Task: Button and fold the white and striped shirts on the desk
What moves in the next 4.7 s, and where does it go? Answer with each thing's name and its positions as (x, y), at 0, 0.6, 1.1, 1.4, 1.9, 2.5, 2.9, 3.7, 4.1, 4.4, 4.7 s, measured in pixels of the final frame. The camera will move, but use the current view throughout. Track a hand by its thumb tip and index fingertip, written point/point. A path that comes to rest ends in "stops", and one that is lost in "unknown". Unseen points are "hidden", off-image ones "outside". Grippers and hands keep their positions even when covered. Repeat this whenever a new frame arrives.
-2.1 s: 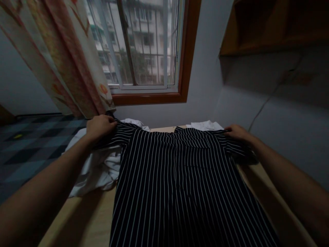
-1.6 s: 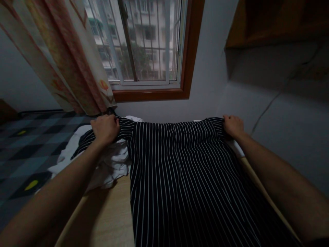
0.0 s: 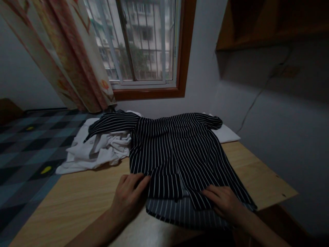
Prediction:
left hand: (142, 187)/(149, 181) (142, 196)/(137, 205) (169, 165)/(171, 165) (173, 164)/(172, 166) (175, 166)/(174, 168) (176, 166)/(175, 169) (175, 166)/(175, 169) (176, 166)/(176, 170) (175, 165)/(176, 168) (175, 162)/(176, 168) (178, 164)/(176, 169)
right hand: (218, 204)/(201, 194) (203, 195)/(200, 204) (176, 173)/(174, 165) (181, 167)/(177, 163) (181, 165)/(180, 165) (183, 164)/(180, 161) (180, 166)/(178, 164) (179, 167)/(177, 163) (179, 165)/(177, 164) (179, 167)/(178, 164) (179, 168)/(178, 161)

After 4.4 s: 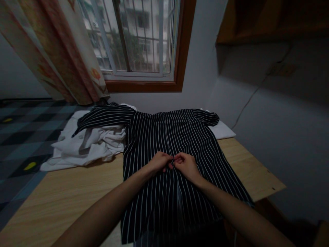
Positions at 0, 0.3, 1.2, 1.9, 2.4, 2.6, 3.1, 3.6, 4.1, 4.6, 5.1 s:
left hand: (172, 158)/(173, 164) (175, 160)/(172, 165) (172, 158)/(172, 162) (163, 227)/(169, 196) (155, 204)/(159, 207) (160, 221)/(162, 222) (167, 189)/(167, 191) (178, 193)/(175, 189) (178, 189)/(180, 188) (179, 178)/(177, 181) (180, 177)/(177, 181)
right hand: (175, 163)/(174, 160) (175, 164)/(175, 158) (175, 160)/(177, 161) (204, 219)/(193, 195) (203, 205)/(197, 207) (207, 203)/(205, 203) (176, 196)/(176, 187) (187, 187)/(186, 189) (187, 179)/(188, 176) (186, 177)/(186, 171) (180, 179)/(182, 173)

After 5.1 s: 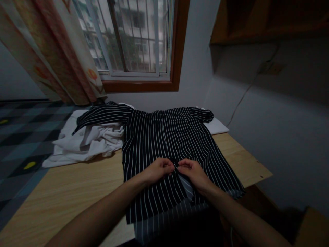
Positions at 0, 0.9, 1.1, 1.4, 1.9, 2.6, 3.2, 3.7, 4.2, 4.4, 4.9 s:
black shirt with white stripes: (170, 151) (170, 150) (170, 150) (170, 150) (170, 150) (169, 151) (167, 156) (166, 155) (164, 148) stops
left hand: (175, 168)/(173, 172) (174, 169)/(173, 173) (175, 167)/(174, 173) (173, 170)/(172, 172) (173, 169)/(170, 174) (151, 198)/(159, 199) (155, 206)/(163, 206) (149, 207)/(162, 175) (155, 119)/(154, 112) (153, 120)/(152, 119) (150, 122)/(150, 121)
right hand: (176, 169)/(177, 165) (176, 172)/(175, 167) (177, 172)/(175, 168) (176, 173)/(175, 171) (177, 173)/(180, 166) (206, 200)/(197, 199) (216, 215)/(202, 210) (192, 193)/(180, 169) (171, 117)/(171, 111) (173, 120)/(173, 118) (180, 119)/(178, 119)

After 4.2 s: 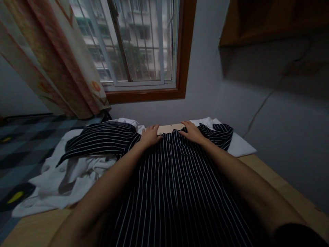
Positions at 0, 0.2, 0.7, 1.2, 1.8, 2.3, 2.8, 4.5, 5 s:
black shirt with white stripes: (173, 178) (173, 177) (174, 179) (173, 169) (173, 176) (173, 179) (173, 178) (197, 235) (190, 243)
left hand: (162, 137)/(160, 128) (159, 137)/(158, 135) (155, 141)/(156, 138) (155, 125)/(155, 128) (170, 149)/(166, 139) unknown
right hand: (181, 134)/(180, 126) (183, 136)/(182, 133) (191, 136)/(189, 135) (190, 121)/(189, 123) (191, 141)/(192, 133) (228, 140)/(221, 135) (238, 131)/(237, 130) unknown

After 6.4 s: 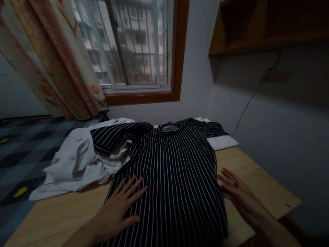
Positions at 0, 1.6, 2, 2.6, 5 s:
black shirt with white stripes: (172, 175) (165, 167) (155, 166) (165, 165) (163, 175)
left hand: (138, 218)/(146, 189) (117, 126)/(119, 126) (89, 113)/(79, 112) (141, 139)/(136, 131) (97, 109)/(96, 109)
right hand: (222, 180)/(222, 168) (178, 135)/(174, 132) (173, 113)/(173, 111) (197, 125)/(199, 123) (141, 152)/(139, 146)

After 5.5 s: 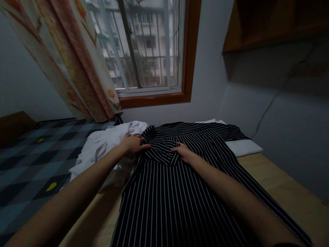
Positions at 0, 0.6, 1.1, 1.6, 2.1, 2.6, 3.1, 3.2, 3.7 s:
black shirt with white stripes: (177, 178) (178, 177) (178, 177) (179, 179) (187, 175) (188, 174) (190, 175) (192, 175) (191, 171)
left hand: (151, 145)/(146, 142) (149, 132)/(148, 132) (147, 130)/(147, 128) (152, 146)/(145, 137) (166, 152)/(163, 140) (163, 154)/(158, 143) (183, 153)/(184, 144) (189, 149)/(193, 145) (195, 134)/(195, 136)
right hand: (170, 149)/(170, 142) (170, 153)/(172, 143) (172, 150)/(172, 138) (159, 169)/(159, 157) (243, 127)/(238, 125) (236, 115)/(235, 110) (221, 141)/(214, 131) (220, 141)/(215, 132) (228, 136)/(225, 135)

